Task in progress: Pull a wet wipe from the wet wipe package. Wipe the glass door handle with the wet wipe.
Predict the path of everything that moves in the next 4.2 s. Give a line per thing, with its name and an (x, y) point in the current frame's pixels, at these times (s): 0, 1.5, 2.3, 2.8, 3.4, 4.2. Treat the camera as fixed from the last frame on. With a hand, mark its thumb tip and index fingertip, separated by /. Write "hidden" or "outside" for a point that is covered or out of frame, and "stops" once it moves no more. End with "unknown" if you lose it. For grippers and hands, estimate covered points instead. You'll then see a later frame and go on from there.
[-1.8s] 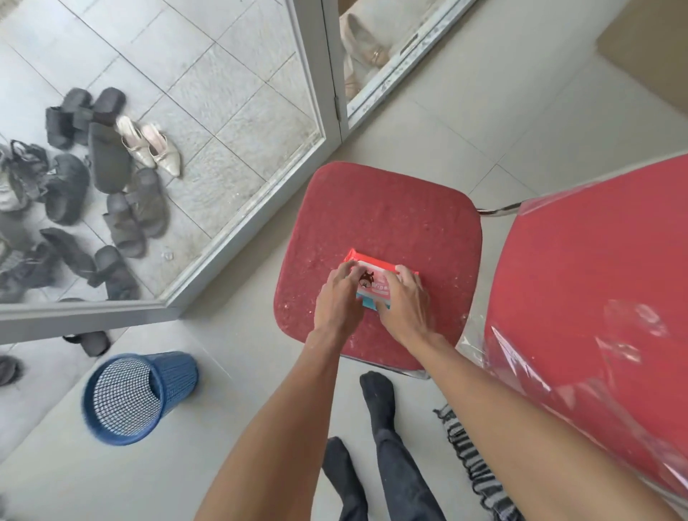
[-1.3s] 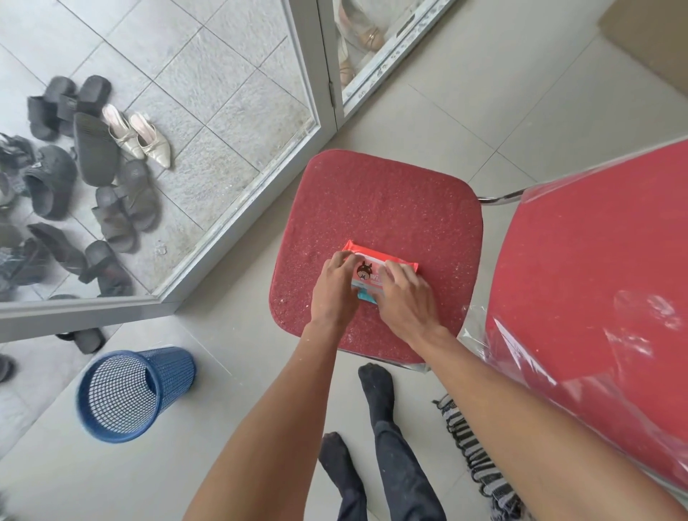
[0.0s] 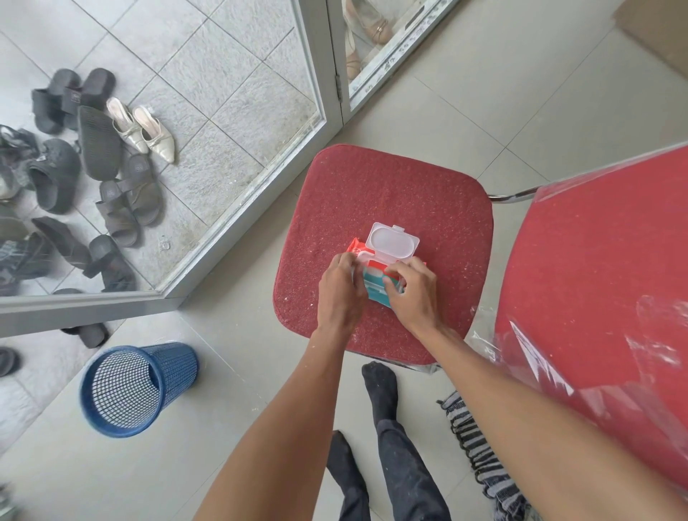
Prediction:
red and teal wet wipe package: (377, 273) (378, 273) (395, 272) (394, 273) (394, 269) (384, 276)
white wet wipe: hidden hidden (433, 248) (418, 217) (411, 267) (387, 262)
left hand: (357, 263)/(358, 273) (368, 268)/(363, 266) (368, 299)/(383, 268) (384, 311)/(400, 270) (365, 324)/(385, 277) (344, 294)/(342, 236)
right hand: (386, 280)/(385, 275) (376, 268)/(378, 268) (454, 252)/(451, 250) (432, 220)/(431, 225) (410, 287)/(411, 287) (398, 261)/(400, 262)

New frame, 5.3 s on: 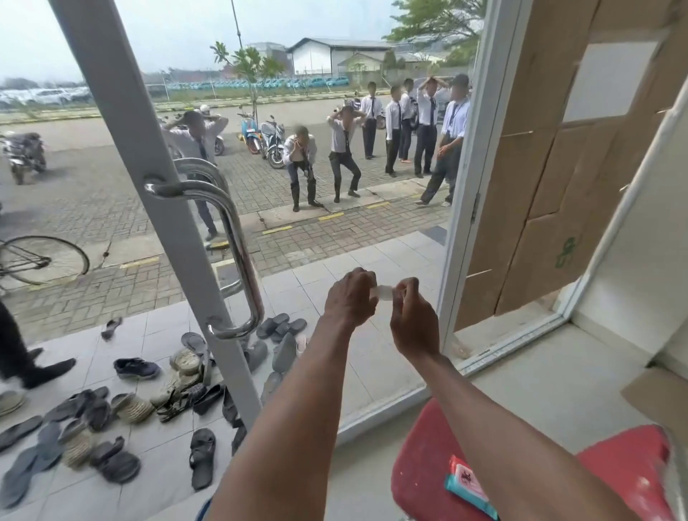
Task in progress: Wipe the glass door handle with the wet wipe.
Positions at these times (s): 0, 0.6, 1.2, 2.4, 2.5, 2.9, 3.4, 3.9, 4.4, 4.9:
white wet wipe: (384, 292) (257, 222) (189, 205) (174, 188) (173, 183) (163, 189) (168, 185) (160, 173) (143, 184) (141, 180)
left hand: (375, 296)/(374, 287) (229, 228)/(231, 226) (173, 205)/(186, 196) (172, 192)/(163, 181) (168, 191)/(161, 180) (166, 189)/(158, 179) (134, 195)/(138, 182) (140, 189)/(136, 181) (139, 206)/(132, 190) (124, 188)/(139, 177)
right hand: (399, 291)/(400, 294) (278, 219)/(283, 207) (191, 188)/(196, 184) (178, 175)/(171, 181) (184, 171)/(175, 177) (159, 168)/(165, 183) (194, 164)/(185, 167) (174, 158)/(182, 155) (139, 187)/(163, 193) (158, 187)/(147, 182)

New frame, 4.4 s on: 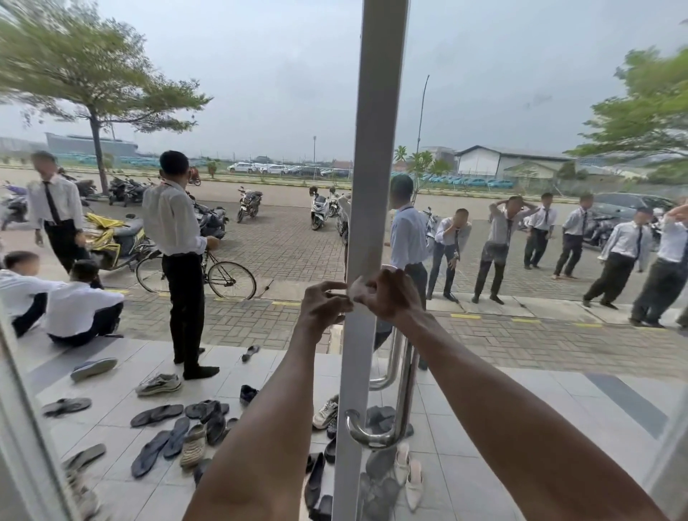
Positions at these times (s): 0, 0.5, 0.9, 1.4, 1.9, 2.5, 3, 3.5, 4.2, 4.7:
left hand: (349, 307)/(347, 291) (344, 290)/(355, 282) (325, 291)/(342, 284) (316, 297)/(335, 289) (323, 309)/(341, 300) (363, 288)/(364, 297) (361, 285)/(364, 290) (360, 281)/(368, 289) (378, 286)/(359, 286) (375, 325)/(356, 294)
right hand: (356, 293)/(370, 301) (370, 297)/(362, 289) (383, 314)/(372, 312) (360, 280)/(356, 288) (363, 282)/(361, 290) (356, 295)/(362, 293) (372, 317)/(384, 295) (383, 320)/(401, 306) (399, 283)/(397, 269) (360, 282)/(358, 285)

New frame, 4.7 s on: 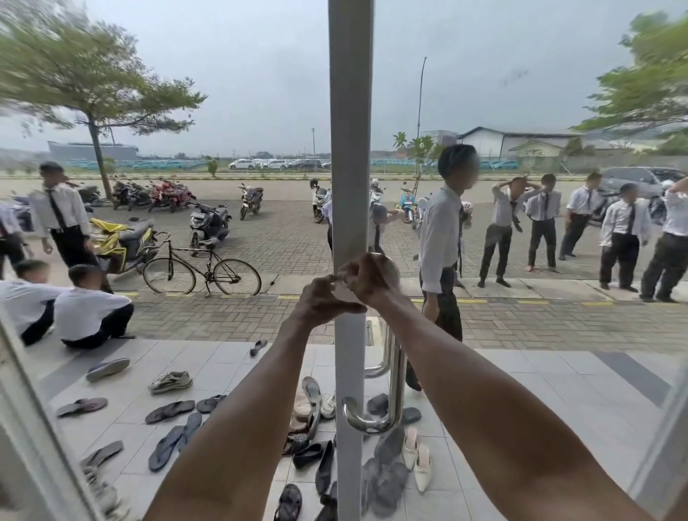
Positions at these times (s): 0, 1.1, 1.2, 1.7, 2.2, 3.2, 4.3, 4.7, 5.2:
white wet wipe: (344, 286) hidden hidden (359, 280) (384, 289) (392, 292) (401, 339) (400, 344) (403, 332)
left hand: (361, 313)/(342, 284) (317, 292)/(345, 255) (315, 293)/(345, 257) (325, 299)/(344, 258) (335, 292)/(350, 260) (346, 292)/(357, 280) (353, 295)/(358, 278) (353, 296)/(355, 277) (348, 324)/(343, 288)
right hand: (343, 271)/(342, 275) (361, 285)/(355, 285) (353, 282)/(350, 283) (368, 291)/(366, 292) (380, 306)/(383, 286) (388, 299)/(392, 301) (388, 337)/(398, 341) (388, 341)/(397, 349) (391, 327)/(397, 334)

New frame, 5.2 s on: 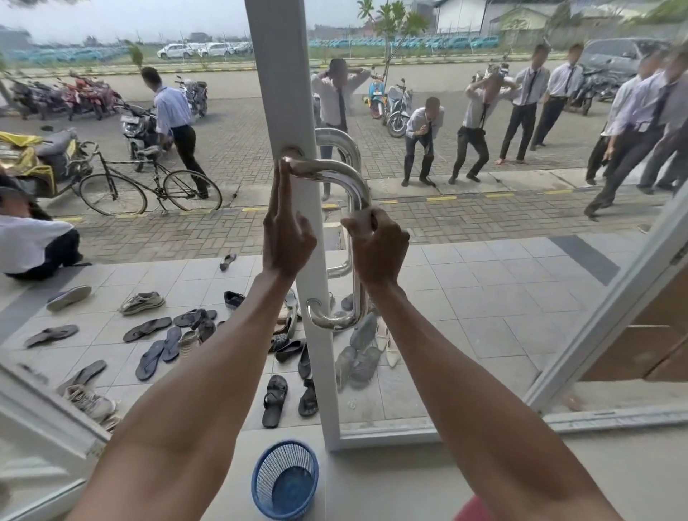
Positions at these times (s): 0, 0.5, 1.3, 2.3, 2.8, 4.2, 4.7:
white wet wipe: (363, 220) (363, 242) (362, 272) (360, 312) (355, 327) (347, 335) (349, 358)
left hand: (297, 216)/(285, 170) (291, 261)/(314, 220) (295, 267)/(314, 224) (297, 267)/(314, 225) (294, 269)/(314, 225) (301, 303)/(304, 258) (341, 371)/(342, 362)
right hand: (348, 216)/(357, 223) (347, 238)/(360, 246) (346, 267)/(361, 270) (348, 307)/(358, 311) (343, 316)/(348, 323) (335, 315)/(347, 329) (346, 299)/(345, 325)

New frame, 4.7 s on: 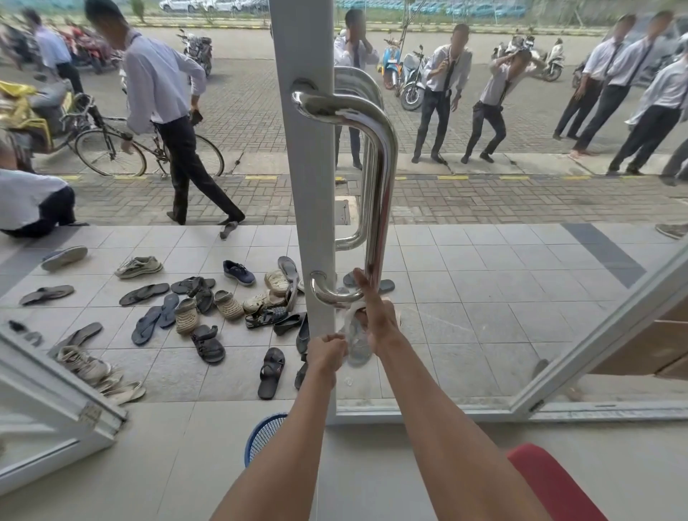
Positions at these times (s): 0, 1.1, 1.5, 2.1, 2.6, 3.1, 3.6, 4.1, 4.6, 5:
white wet wipe: (356, 337) (358, 303) (315, 293) (310, 278) (320, 279) (324, 285) (331, 289) (339, 290) (317, 281) (320, 284)
left hand: (346, 351)/(347, 341) (357, 291)/(361, 303) (325, 285)/(317, 298) (319, 275)/(319, 280) (325, 313)/(330, 283) (313, 323)/(336, 290) (326, 328)/(347, 296) (339, 320)/(350, 295) (315, 314)/(336, 292) (341, 329)/(329, 288)
right hand: (357, 272)/(352, 302) (358, 277)/(369, 267) stops

